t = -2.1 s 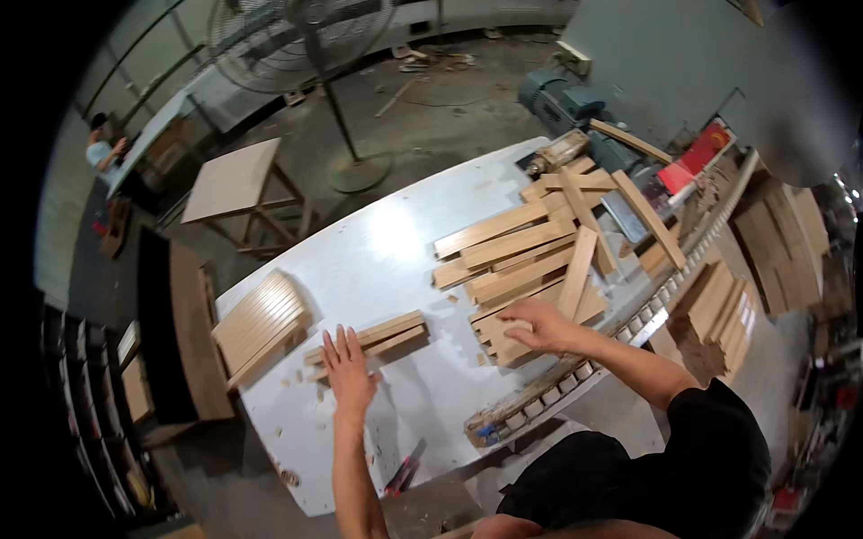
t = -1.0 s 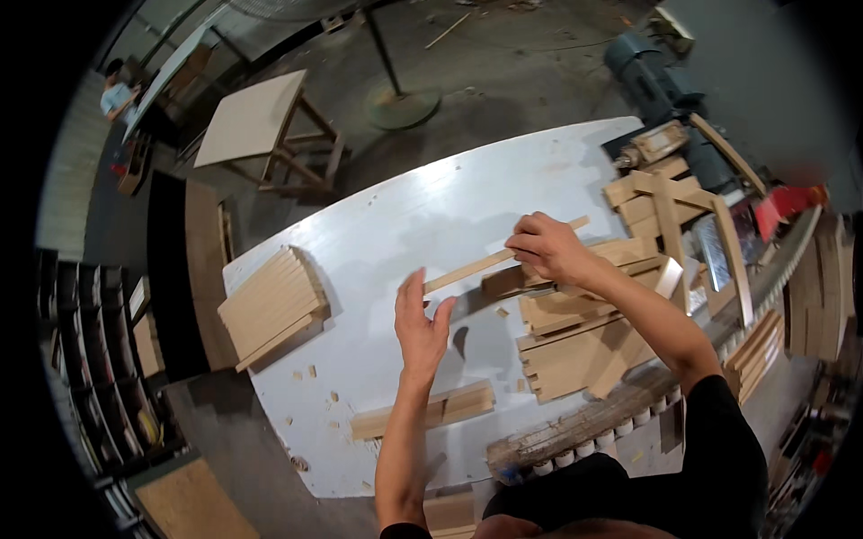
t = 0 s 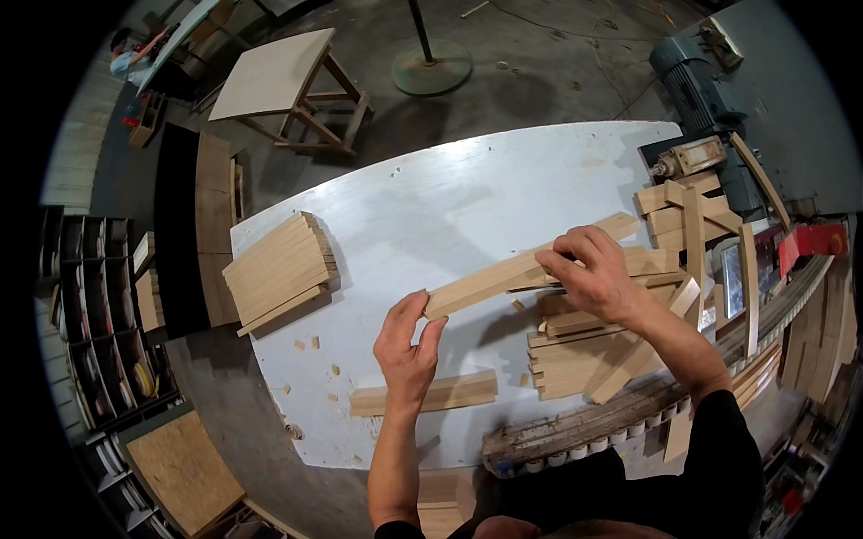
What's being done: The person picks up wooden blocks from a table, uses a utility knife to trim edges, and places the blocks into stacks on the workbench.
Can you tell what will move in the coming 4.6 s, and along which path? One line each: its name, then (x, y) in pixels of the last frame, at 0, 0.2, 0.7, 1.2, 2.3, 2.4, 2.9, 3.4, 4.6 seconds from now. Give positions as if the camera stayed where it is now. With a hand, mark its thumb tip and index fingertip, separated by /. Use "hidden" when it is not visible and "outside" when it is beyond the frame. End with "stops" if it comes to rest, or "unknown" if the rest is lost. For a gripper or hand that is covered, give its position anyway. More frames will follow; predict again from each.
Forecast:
long wooden block: (529, 267) (522, 277) (462, 339) (437, 391) (381, 440) (383, 444) (345, 368) (315, 304) (303, 313)
long wooden block: (641, 263) (641, 263) (641, 263) (641, 263) (641, 263) (641, 263) (641, 263) (587, 272) (531, 307)
left hand: (436, 318)/(425, 293) (425, 328)/(411, 304) (389, 375)/(369, 359) (366, 423)/(346, 411) (335, 448)/(308, 445) (331, 445)/(304, 441) (338, 370)/(334, 359) (290, 322)/(283, 316) (441, 339)/(434, 323)
right hand: (566, 269)/(545, 255) (561, 279)/(539, 267) (516, 320)/(501, 313) (481, 365)/(464, 361) (457, 408)/(405, 425) (459, 410)/(407, 429) (367, 360)/(358, 357) (585, 267)/(581, 233) (566, 288)/(561, 272)

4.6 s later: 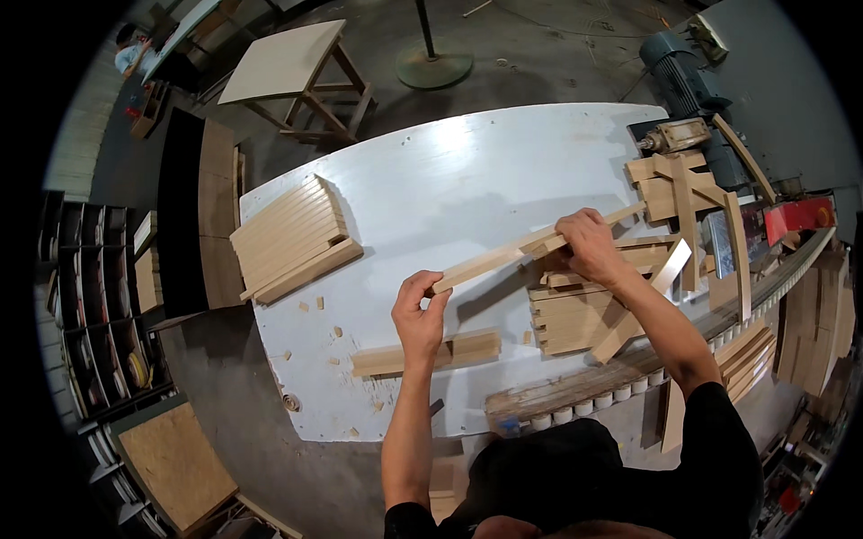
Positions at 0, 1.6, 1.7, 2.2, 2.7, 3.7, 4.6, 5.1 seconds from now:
long wooden block: (533, 245) (438, 296) (426, 317) (444, 347) (420, 365) stops
long wooden block: hidden (595, 263) (595, 263) (595, 263) (548, 297) (477, 322) (474, 326) (409, 319)
left hand: (446, 292)/(439, 276) (367, 335)/(364, 319) (360, 345)/(359, 332) (416, 376)/(411, 336) (502, 338)/(497, 314) (418, 369)/(408, 347) (406, 381)/(389, 364) (350, 387)/(318, 366)
right hand: (563, 250)/(558, 231) (404, 324)/(387, 307) (419, 330)/(407, 314) (500, 326)/(499, 303) (564, 313)/(556, 294) (511, 297)/(493, 297) (492, 299)/(491, 312) (443, 288)/(435, 293)

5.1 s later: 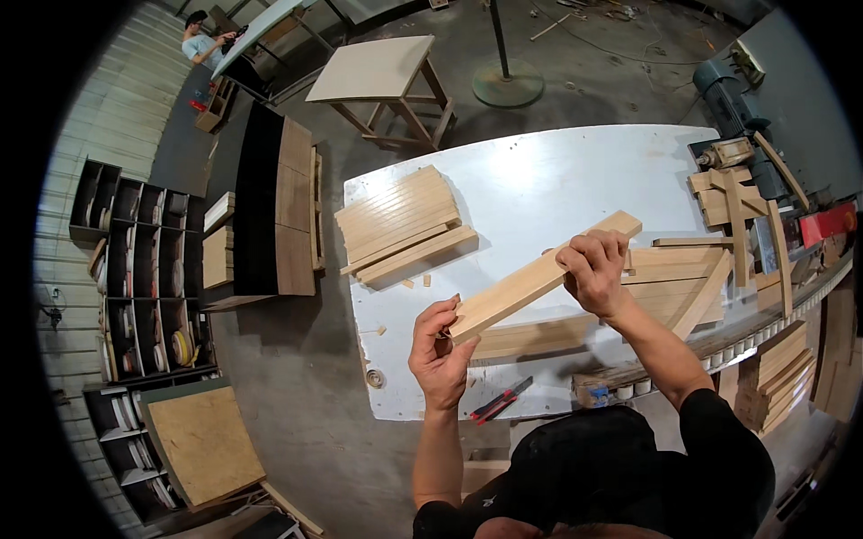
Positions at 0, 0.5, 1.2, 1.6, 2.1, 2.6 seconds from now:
long wooden block: (542, 276) (538, 281) (531, 324) (528, 326) (522, 323) (488, 260)
left hand: (479, 337)/(455, 314) (468, 347)/(446, 327) (459, 375)/(455, 374) (460, 378)/(452, 378) (453, 370)/(450, 371) (449, 304)/(439, 283)
right hand: (565, 256)/(564, 256) (556, 259)/(556, 256) (572, 301)/(554, 289) (570, 300)/(553, 289) (560, 300)/(545, 290) (514, 263)/(515, 256)

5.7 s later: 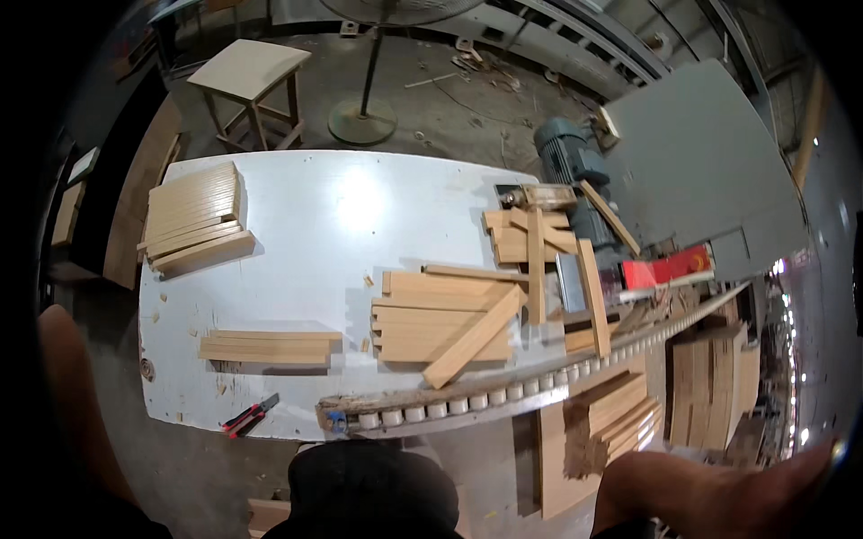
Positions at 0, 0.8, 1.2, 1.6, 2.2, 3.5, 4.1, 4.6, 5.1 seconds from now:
red and black utility knife: (251, 416) (251, 416) (251, 416) (251, 416) (251, 416) (327, 460) (326, 451) (310, 436) (328, 402)
long wooden block: (475, 274) (456, 267) (430, 260) (413, 275) (381, 285) (385, 398) (382, 398) (396, 397) (418, 372)

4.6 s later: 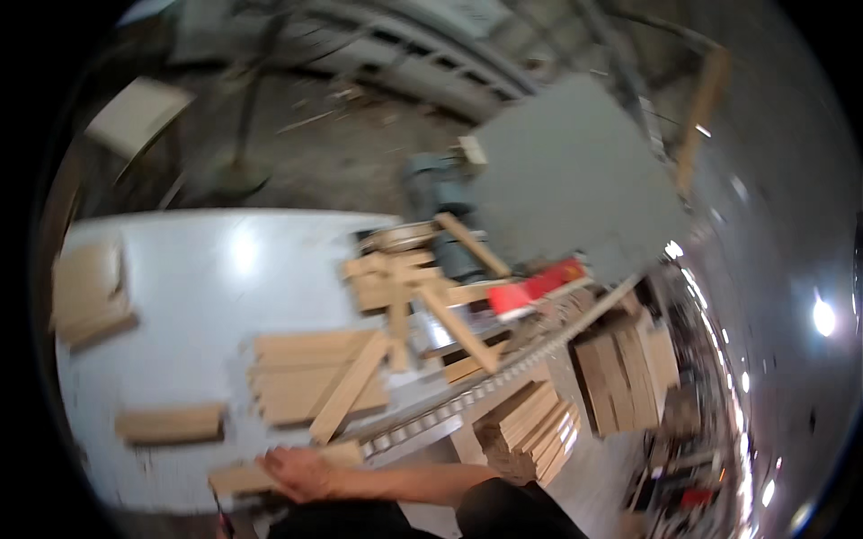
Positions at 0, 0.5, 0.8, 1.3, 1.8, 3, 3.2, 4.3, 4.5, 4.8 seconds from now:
red and black utility knife: (222, 519) (219, 482) (219, 453) (225, 388) (263, 396) (347, 479) (287, 462) outside outside hidden
long wooden block: (283, 468) (303, 440) hidden hidden hidden (535, 482) (519, 488) (441, 507) (438, 516) outside
left hand: (234, 538)/(227, 527) (188, 499)/(176, 485) (166, 433)/(149, 405) (247, 416)/(242, 394) (285, 417)/(273, 396) (340, 486)/(333, 474) (279, 494)/(275, 476) outside/(424, 535) outside (366, 523)/(365, 507)
right hand: (278, 489)/(257, 458) (241, 470)/(242, 449) (212, 455)/(214, 433) (279, 471)/(270, 472) (351, 510)/(332, 493) (518, 493)/(529, 464) outside (418, 516)/(440, 499) (413, 522)/(437, 507) outside/(429, 532)

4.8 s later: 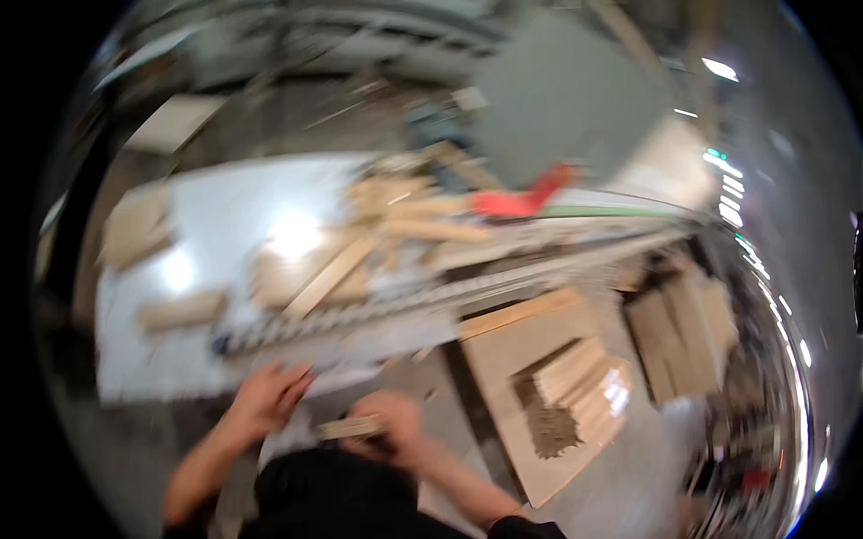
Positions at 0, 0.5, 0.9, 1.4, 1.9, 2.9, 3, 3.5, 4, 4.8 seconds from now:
red and black utility knife: hidden hidden hidden (255, 374) (178, 308) (139, 302) (139, 309) (96, 311) (106, 315) (155, 287)
long wooden block: (353, 429) (355, 409) (389, 314) (327, 421) (212, 327) (213, 339) (214, 337) (145, 295) (147, 294) hidden
left hand: (294, 390)/(299, 375) (276, 383)/(277, 369) (237, 375)/(237, 361) (263, 386)/(259, 366) (182, 308)/(195, 303) (149, 302)/(157, 320) (150, 307)/(158, 323) (107, 306)/(110, 310) (116, 310)/(118, 315) (160, 312)/(158, 300)
right hand: (340, 432)/(352, 410) (333, 410)/(344, 382) (386, 343)/(385, 303) (281, 405)/(261, 369) (256, 327)/(244, 281) (315, 309)/(318, 295) (275, 331)/(279, 307) (189, 287)/(185, 272) (186, 280)/(184, 270) (282, 280)/(281, 264)

